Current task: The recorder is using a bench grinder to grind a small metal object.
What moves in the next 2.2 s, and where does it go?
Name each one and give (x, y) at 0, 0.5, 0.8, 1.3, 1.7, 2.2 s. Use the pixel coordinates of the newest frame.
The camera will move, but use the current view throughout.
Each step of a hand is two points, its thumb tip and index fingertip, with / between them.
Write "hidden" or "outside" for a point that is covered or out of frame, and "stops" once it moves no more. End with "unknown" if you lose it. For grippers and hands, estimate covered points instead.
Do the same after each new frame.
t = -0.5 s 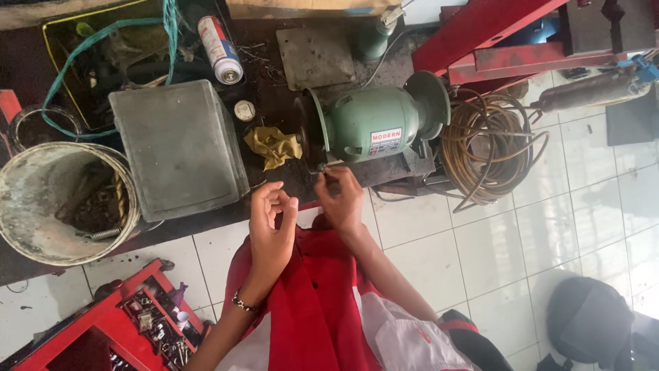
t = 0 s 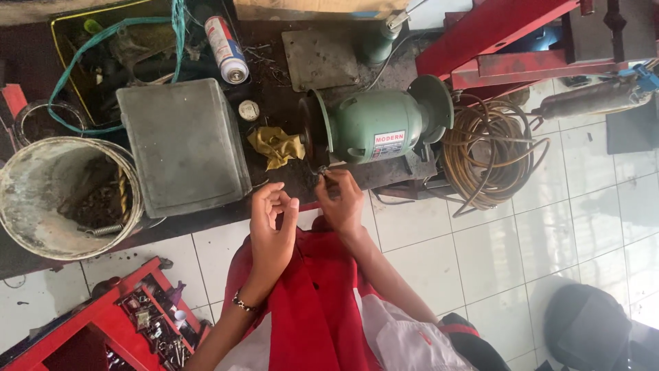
small metal part: (323, 171) (324, 168) (326, 166) (333, 165) (334, 171) (363, 210)
left hand: (296, 204)/(283, 186) (296, 205)/(283, 187) (297, 205)/(284, 187) (297, 205)/(283, 187) (297, 205)/(284, 187) (339, 222)/(339, 198)
right hand: (320, 179)/(329, 173) (323, 176)/(330, 170) (325, 174)/(332, 169) (332, 172)/(337, 168) (335, 182)/(341, 178) (375, 208)/(362, 207)

